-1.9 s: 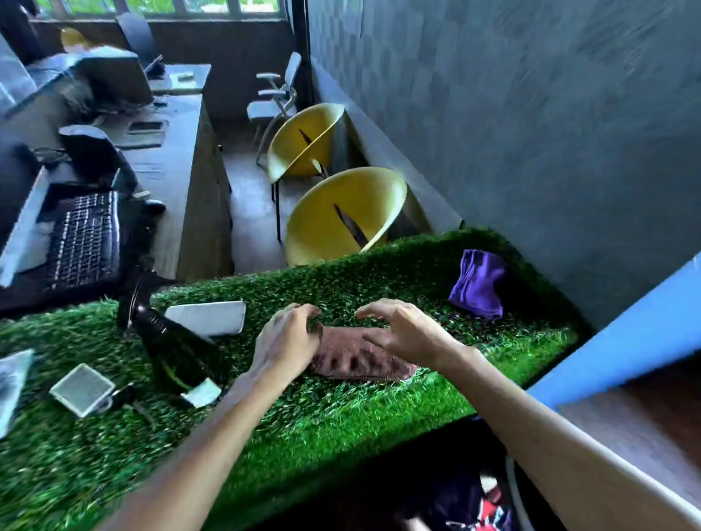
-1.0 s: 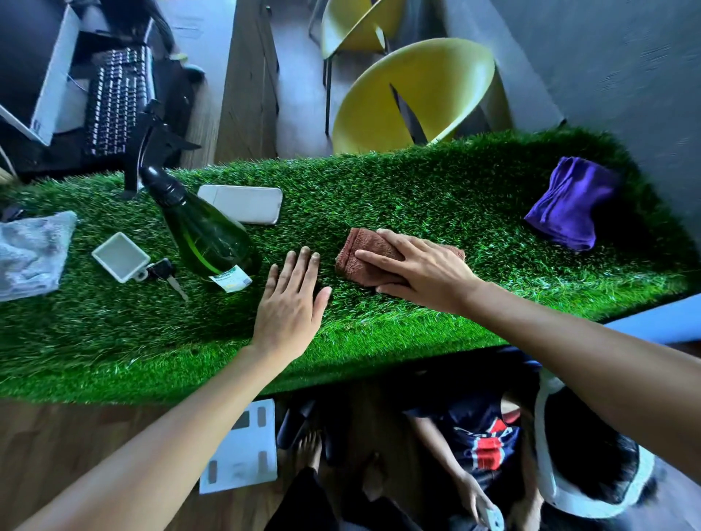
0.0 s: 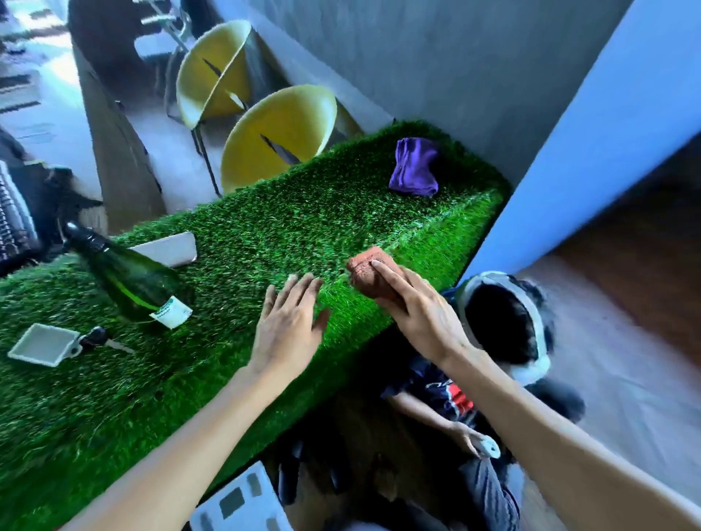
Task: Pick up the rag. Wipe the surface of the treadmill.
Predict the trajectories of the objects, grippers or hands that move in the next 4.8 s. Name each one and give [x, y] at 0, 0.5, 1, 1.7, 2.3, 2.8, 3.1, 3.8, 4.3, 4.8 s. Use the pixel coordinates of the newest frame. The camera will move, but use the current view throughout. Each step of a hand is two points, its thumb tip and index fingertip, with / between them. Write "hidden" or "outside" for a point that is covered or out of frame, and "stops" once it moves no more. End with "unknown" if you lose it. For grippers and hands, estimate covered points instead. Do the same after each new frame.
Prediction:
reddish-brown rag: [381, 280] outside outside hidden hidden hidden outside outside outside outside
left hand: [330, 315]/[320, 282] [548, 526]/[558, 474] outside unknown
right hand: [380, 306]/[382, 263] outside outside unknown

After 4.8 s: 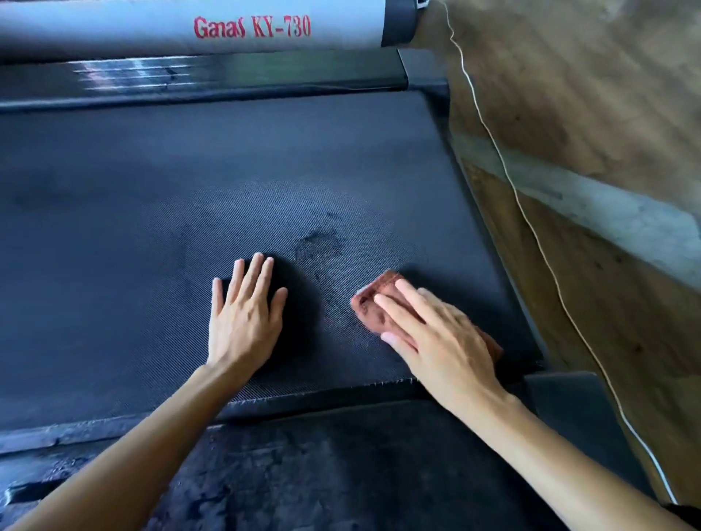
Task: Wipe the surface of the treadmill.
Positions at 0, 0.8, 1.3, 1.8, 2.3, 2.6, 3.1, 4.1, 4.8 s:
reddish-brown rag: [401, 312] [344, 222] [336, 210] [359, 233] [360, 246] [396, 286] [422, 254] [350, 203] [396, 188]
left hand: [276, 289]/[260, 260] [250, 295]/[237, 264] [250, 294]/[235, 265] [247, 295]/[233, 266] [250, 293]/[235, 265] [272, 265]/[258, 237] [297, 236]/[280, 209] [296, 220]/[281, 196] [303, 183]/[287, 158]
right hand: [391, 325]/[388, 288] [316, 241]/[320, 214] [317, 223]/[322, 199] [335, 256]/[338, 228] [344, 264]/[348, 235] [388, 295]/[387, 263] [409, 271]/[410, 241] [337, 218]/[335, 193] [387, 193]/[388, 169]

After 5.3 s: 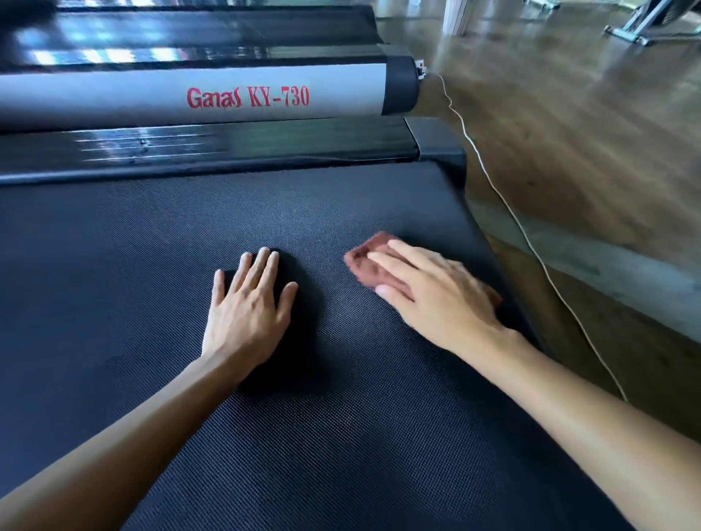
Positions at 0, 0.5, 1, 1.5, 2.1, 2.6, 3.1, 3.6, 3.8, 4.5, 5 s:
reddish-brown rag: [396, 269] [350, 227] [350, 190] [345, 176] [303, 217] [293, 274] [291, 342] [226, 394] outside [240, 381] [229, 321]
left hand: [294, 285]/[271, 251] [294, 284]/[273, 251] [295, 285]/[274, 251] [294, 284]/[275, 250] [197, 320]/[186, 284] [186, 319]/[181, 289] [100, 378]/[104, 330] [49, 417]/[53, 363] [51, 415]/[53, 363] [30, 368]/[35, 330] [51, 336]/[50, 297]
right hand: [379, 287]/[374, 250] [343, 239]/[341, 210] [333, 200]/[333, 178] [317, 190]/[319, 170] [278, 239]/[280, 212] [266, 292]/[271, 258] [246, 361]/[263, 317] [195, 423]/[213, 370] outside [193, 395]/[210, 347] [199, 332]/[214, 291]

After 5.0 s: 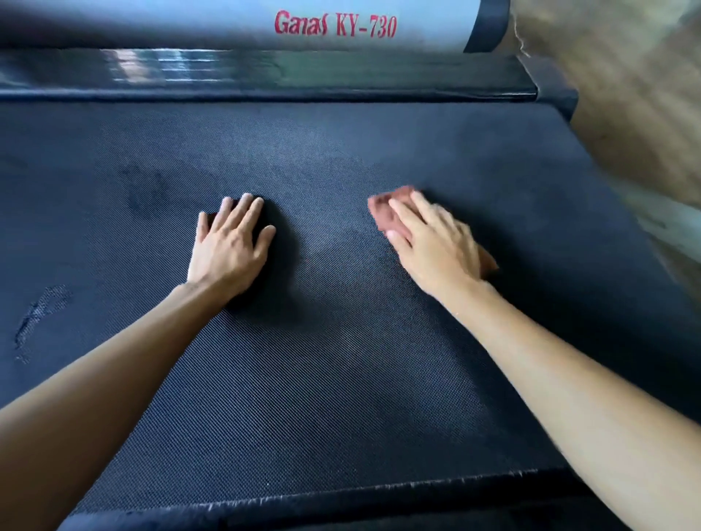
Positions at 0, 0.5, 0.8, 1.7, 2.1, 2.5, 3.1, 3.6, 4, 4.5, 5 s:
reddish-brown rag: [413, 224] [407, 199] [339, 216] [348, 114] [368, 130] [315, 176] [310, 252] [160, 323] [156, 308] [137, 312] [188, 288]
left hand: [269, 227]/[255, 198] [270, 227]/[256, 198] [271, 227]/[256, 198] [271, 227]/[258, 199] [272, 227]/[258, 199] [271, 228]/[257, 197] [226, 229]/[229, 214] [89, 277]/[85, 244] stops
right hand: [391, 231]/[396, 200] [379, 196]/[383, 171] [324, 233]/[319, 203] [319, 125]/[323, 108] [347, 134]/[350, 112] [310, 185]/[303, 160] [296, 264]/[293, 230] [139, 355]/[138, 314] [138, 329]/[142, 288] [125, 352]/[126, 308] [174, 309]/[175, 271]

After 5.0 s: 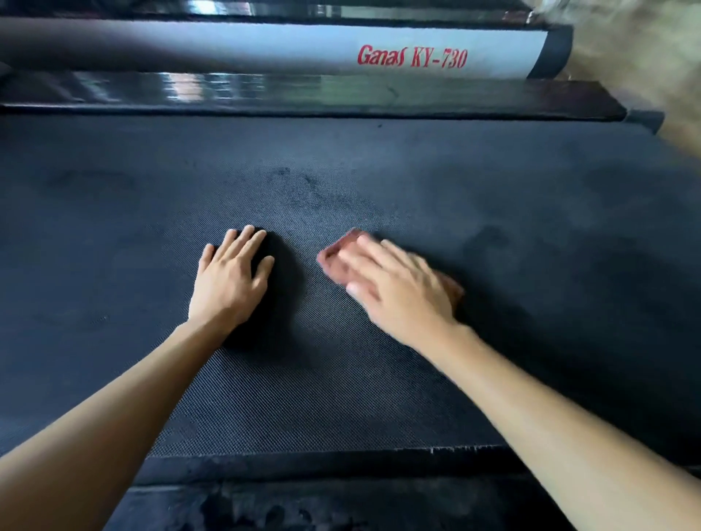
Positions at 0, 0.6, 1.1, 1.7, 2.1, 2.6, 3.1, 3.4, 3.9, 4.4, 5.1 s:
reddish-brown rag: [367, 267] [386, 291] [376, 257] [391, 201] [347, 194] [318, 169] [306, 158] [377, 165] [345, 235] [261, 326] [204, 320]
left hand: [267, 257]/[260, 233] [269, 253]/[261, 232] [273, 201]/[260, 179] [272, 195]/[260, 170] [273, 194]/[262, 171] [273, 192]/[262, 171] [271, 194]/[259, 171] [262, 195]/[255, 176] [186, 253]/[174, 224] [176, 253]/[171, 228] [161, 254]/[167, 227]
right hand: [358, 284]/[352, 252] [372, 315]/[364, 279] [370, 270]/[364, 239] [379, 198]/[377, 173] [345, 197]/[340, 173] [310, 180]/[303, 157] [304, 175]/[298, 152] [359, 170]/[363, 148] [326, 240]/[323, 210] [247, 357]/[234, 317] [191, 362]/[181, 318]

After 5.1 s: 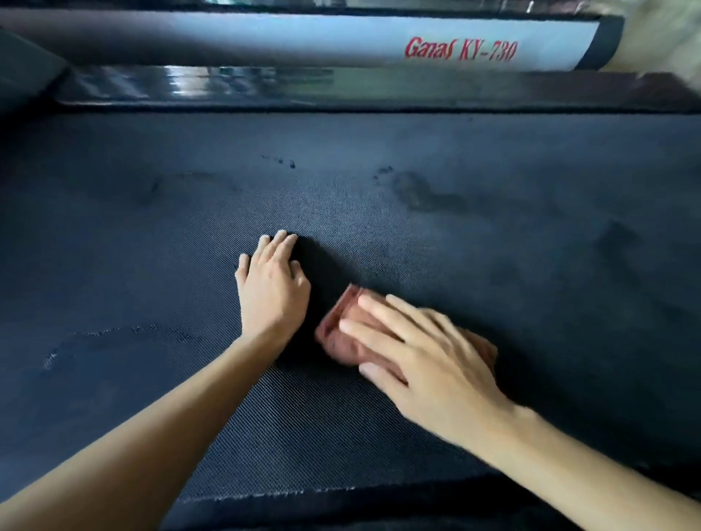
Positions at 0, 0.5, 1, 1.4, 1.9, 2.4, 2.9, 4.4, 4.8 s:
reddish-brown rag: [377, 333] [345, 326] [323, 277] [351, 166] [351, 144] [354, 128] [332, 131] [281, 303] [270, 372]
left hand: [289, 261]/[289, 231] [260, 259]/[255, 230] [268, 217]/[258, 191] [268, 218]/[259, 192] [268, 217]/[260, 191] [269, 218]/[260, 191] [270, 217]/[261, 191] [298, 299]/[269, 256] [299, 353]/[278, 294]
right hand: [371, 378]/[350, 330] [336, 358]/[320, 313] [324, 294]/[312, 258] [330, 184]/[330, 159] [331, 147]/[336, 126] [324, 133]/[330, 115] [316, 139]/[317, 118] [371, 299]/[382, 265] [370, 299]/[382, 266]

